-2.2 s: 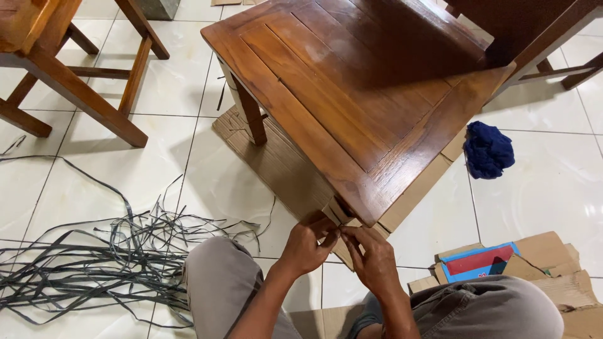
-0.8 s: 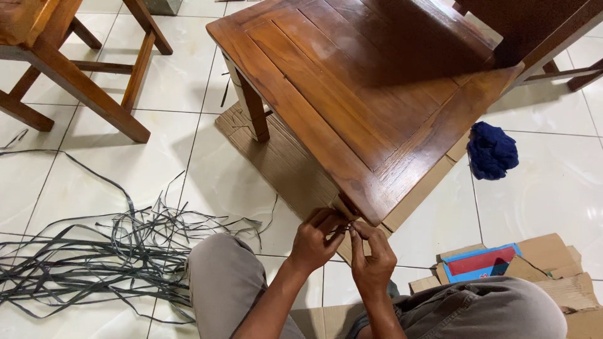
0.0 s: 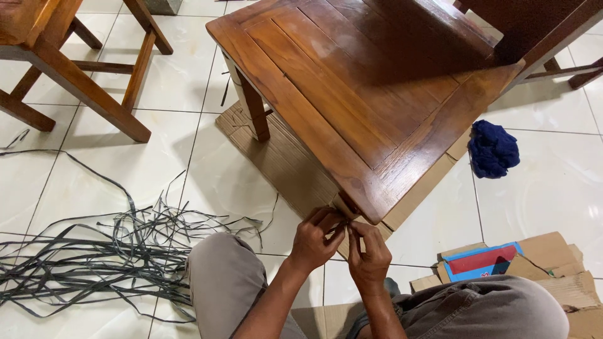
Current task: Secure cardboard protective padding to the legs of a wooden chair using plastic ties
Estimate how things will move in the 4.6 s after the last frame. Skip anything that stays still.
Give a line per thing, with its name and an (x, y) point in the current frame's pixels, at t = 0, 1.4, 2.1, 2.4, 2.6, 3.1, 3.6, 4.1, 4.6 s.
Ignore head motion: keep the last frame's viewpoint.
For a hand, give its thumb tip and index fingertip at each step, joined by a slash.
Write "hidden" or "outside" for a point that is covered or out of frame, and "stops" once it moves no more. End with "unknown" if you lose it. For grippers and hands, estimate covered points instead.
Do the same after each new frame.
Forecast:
left hand: (343, 229)/(341, 220) (342, 227)/(343, 220) (342, 226)/(344, 225) (342, 226)/(344, 223) (342, 226)/(342, 226) (337, 216)/(340, 222) (334, 208)/(339, 216) (336, 215)/(336, 215) (338, 218)/(336, 214)
right hand: (352, 232)/(355, 226) (349, 231)/(351, 229) (349, 230)/(349, 229) (349, 229)/(350, 228) (348, 229)/(348, 228) (361, 229)/(363, 225) (365, 226)/(366, 226) (364, 227)/(360, 226) (361, 231)/(356, 229)

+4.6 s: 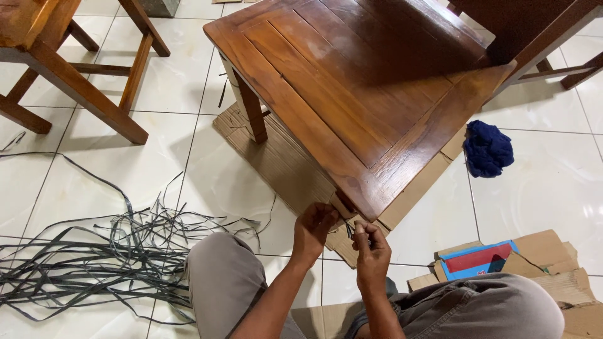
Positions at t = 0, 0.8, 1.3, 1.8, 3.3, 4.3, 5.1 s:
left hand: (335, 216)/(334, 213) (335, 217)/(334, 211) (334, 213)/(333, 211) (334, 213)/(333, 210) (319, 209)/(323, 211) (294, 243)/(285, 234) (253, 257)/(240, 252)
right hand: (359, 229)/(354, 227) (351, 235)/(345, 238) (347, 238)/(342, 244) (346, 239)/(341, 245) (320, 249)/(318, 257) (290, 264)/(291, 268) (277, 272)/(281, 278)

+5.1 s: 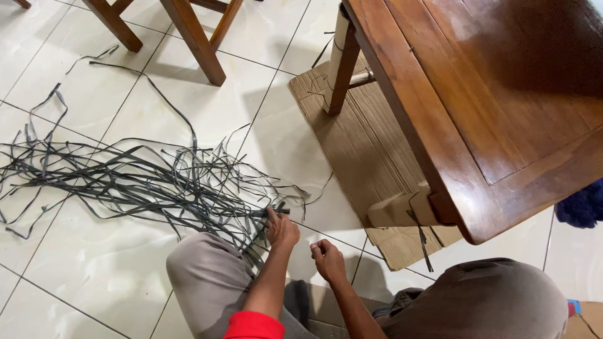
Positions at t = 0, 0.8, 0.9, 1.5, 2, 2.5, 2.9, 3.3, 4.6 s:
short black plastic tie: hidden hidden hidden (313, 181) (359, 223) (355, 233) (358, 244) (364, 256) (379, 259)
left hand: (290, 224)/(278, 216) (295, 207)/(295, 203) (294, 205)/(293, 205) (309, 189)/(308, 193) (369, 217)/(366, 210) (369, 222)/(364, 214) (373, 219)/(368, 213) (388, 209)/(378, 196) (379, 189)/(388, 186)
right hand: (313, 247)/(314, 253) (322, 244)/(321, 251) (323, 244)/(323, 251) (329, 242)/(328, 250) (372, 227)/(366, 224) (364, 227)/(361, 226) (386, 236)/(380, 238) (405, 241)/(398, 240) (403, 203)/(396, 205)

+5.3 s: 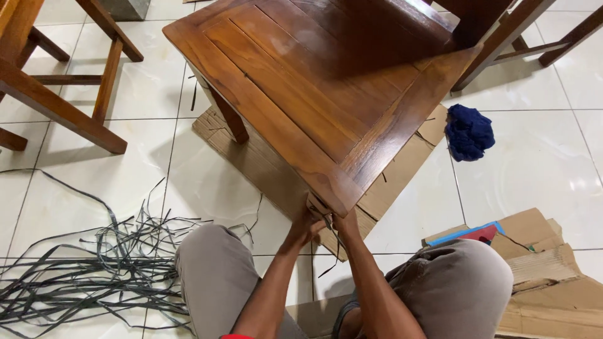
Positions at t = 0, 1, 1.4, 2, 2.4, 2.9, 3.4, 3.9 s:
short black plastic tie: (334, 262) (342, 261) (341, 260) (335, 254) (314, 207) (317, 224) stops
left hand: (329, 215)/(308, 190) (312, 195)/(321, 190) (310, 189)/(317, 189) (307, 194)/(309, 187) (303, 202)/(303, 199) (305, 220)/(307, 220) (314, 227)/(315, 222) (321, 230)/(319, 225)
right hand: (335, 204)/(332, 208) (338, 200)/(335, 205) (337, 202)/(335, 207) (334, 205)/(333, 210) (336, 206)/(331, 210) (334, 220)/(331, 223) (329, 225)/(325, 228) (330, 231)/(325, 234)

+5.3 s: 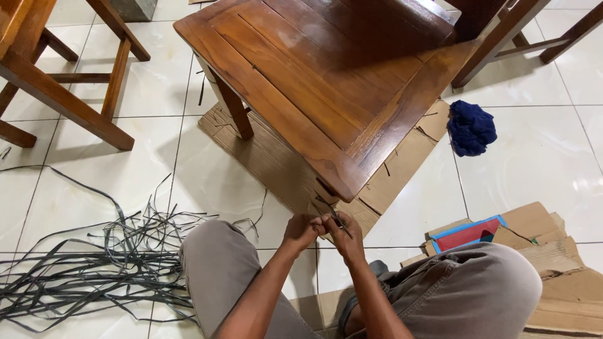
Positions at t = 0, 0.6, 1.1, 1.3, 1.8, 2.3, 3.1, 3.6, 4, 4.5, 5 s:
left hand: (319, 231)/(323, 231) (322, 220)/(321, 224) (316, 225)/(322, 226) (322, 225)/(324, 225) (326, 224)/(327, 221) (321, 226)/(324, 226) (315, 221)/(318, 219) (317, 212)/(317, 220) (320, 212)/(324, 213) (321, 214)/(322, 214) (323, 225)/(323, 218)

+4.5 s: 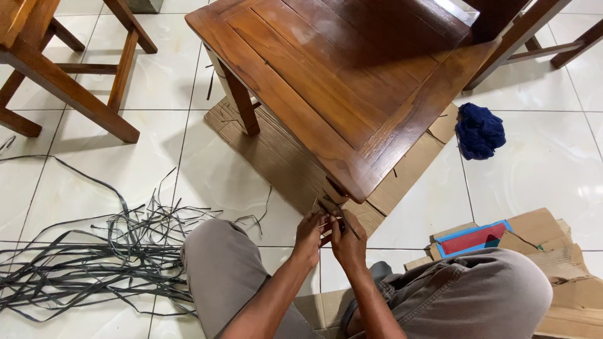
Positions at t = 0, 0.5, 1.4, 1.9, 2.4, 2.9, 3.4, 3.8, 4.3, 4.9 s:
left hand: (326, 214)/(327, 214) (328, 224)/(328, 218) (320, 208)/(321, 211) (319, 208)/(321, 209) (323, 219)/(321, 220) (318, 217)/(320, 219) (332, 223)/(331, 224) (333, 225)/(331, 223) (330, 227)/(331, 224) (326, 230)/(331, 227)
right hand: (333, 219)/(334, 216) (333, 218)/(333, 218) (342, 217)/(340, 216) (336, 222)/(337, 227) (347, 213)/(347, 215) (344, 217)/(342, 219) (330, 225)/(330, 225) (327, 229)/(325, 233) (332, 216)/(334, 220) (335, 218)/(332, 219)

